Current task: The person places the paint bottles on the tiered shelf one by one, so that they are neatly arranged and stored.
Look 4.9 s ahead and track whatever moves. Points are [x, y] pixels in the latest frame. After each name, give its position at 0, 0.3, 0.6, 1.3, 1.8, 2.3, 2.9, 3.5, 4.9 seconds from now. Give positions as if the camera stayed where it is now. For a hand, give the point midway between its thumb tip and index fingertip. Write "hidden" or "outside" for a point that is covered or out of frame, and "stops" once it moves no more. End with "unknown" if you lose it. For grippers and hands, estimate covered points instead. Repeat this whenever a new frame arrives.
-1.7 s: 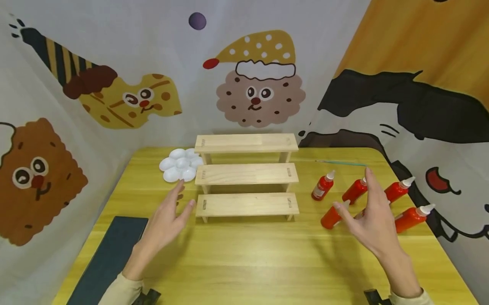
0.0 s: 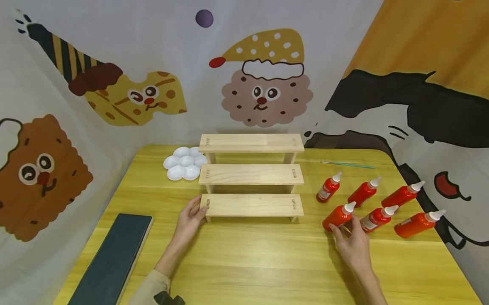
red paint bottle with white nozzle: [338, 217] [339, 212] [342, 205] [339, 180] [313, 156] [279, 138] [239, 128] [220, 125] [217, 126]
right hand: [340, 222] [339, 217] [341, 210] [335, 183] [310, 158] [276, 140] [237, 132] [220, 129] [270, 137]

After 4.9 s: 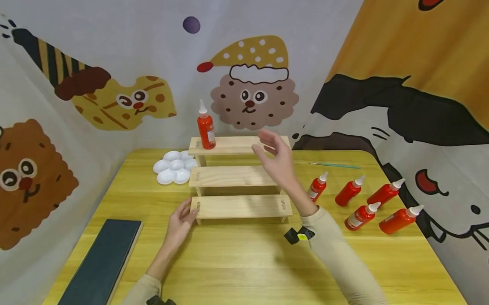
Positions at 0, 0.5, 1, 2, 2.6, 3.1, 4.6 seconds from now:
red paint bottle with white nozzle: [361, 217] [361, 217] [361, 217] [361, 217] [362, 214] [362, 216] [306, 141]
right hand: [257, 139] [275, 143] [320, 155] [391, 194] [367, 208] [362, 221] [298, 147]

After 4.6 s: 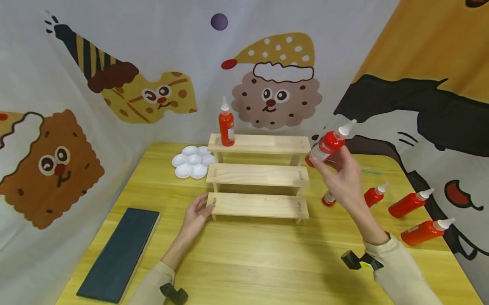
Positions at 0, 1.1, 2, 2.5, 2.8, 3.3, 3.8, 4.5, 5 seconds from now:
red paint bottle with white nozzle: [328, 145] [264, 128] stops
right hand: [319, 151] [263, 134] [274, 138] [305, 152] [328, 159] [383, 172] [437, 193] [463, 225] [439, 226]

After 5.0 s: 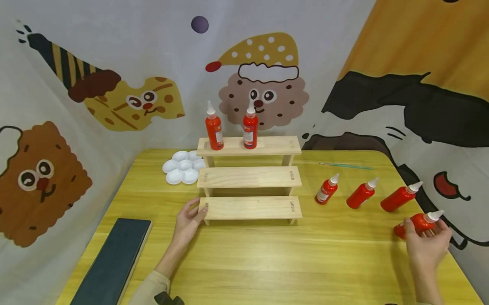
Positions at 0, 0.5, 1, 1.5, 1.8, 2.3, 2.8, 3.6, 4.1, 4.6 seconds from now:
red paint bottle with white nozzle: [416, 225] [416, 225] [416, 226] [419, 220] [414, 210] [395, 188] [357, 165] [306, 135] [287, 129] [283, 129]
right hand: [429, 219] [412, 222] [411, 224] [414, 218] [405, 208] [382, 187] [347, 165] [299, 139] [284, 132] [282, 133]

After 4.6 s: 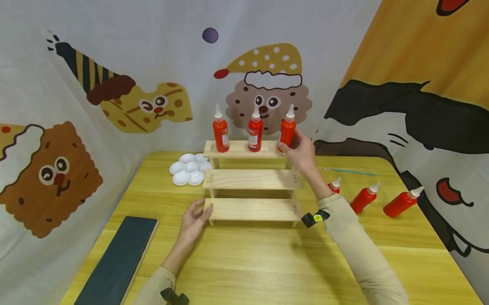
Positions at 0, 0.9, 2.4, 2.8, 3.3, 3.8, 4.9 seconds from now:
red paint bottle with white nozzle: [332, 190] [332, 190] [330, 193] [330, 193] [334, 188] [326, 178] [256, 160]
right hand: [286, 136] [333, 146] [330, 199] [330, 198] [333, 192] [324, 181] [255, 166]

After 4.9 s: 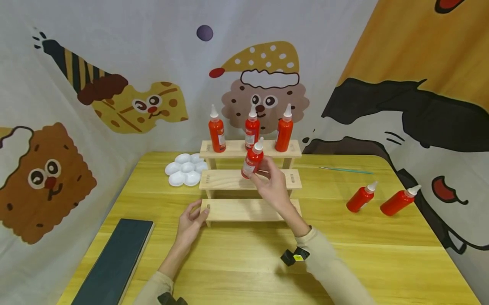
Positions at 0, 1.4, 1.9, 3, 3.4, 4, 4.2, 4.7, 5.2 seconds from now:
red paint bottle with white nozzle: [253, 160] [215, 165] stops
right hand: [252, 166] [217, 170] [235, 173] [312, 162] [354, 165] [378, 176] [379, 179] [371, 186] [365, 192]

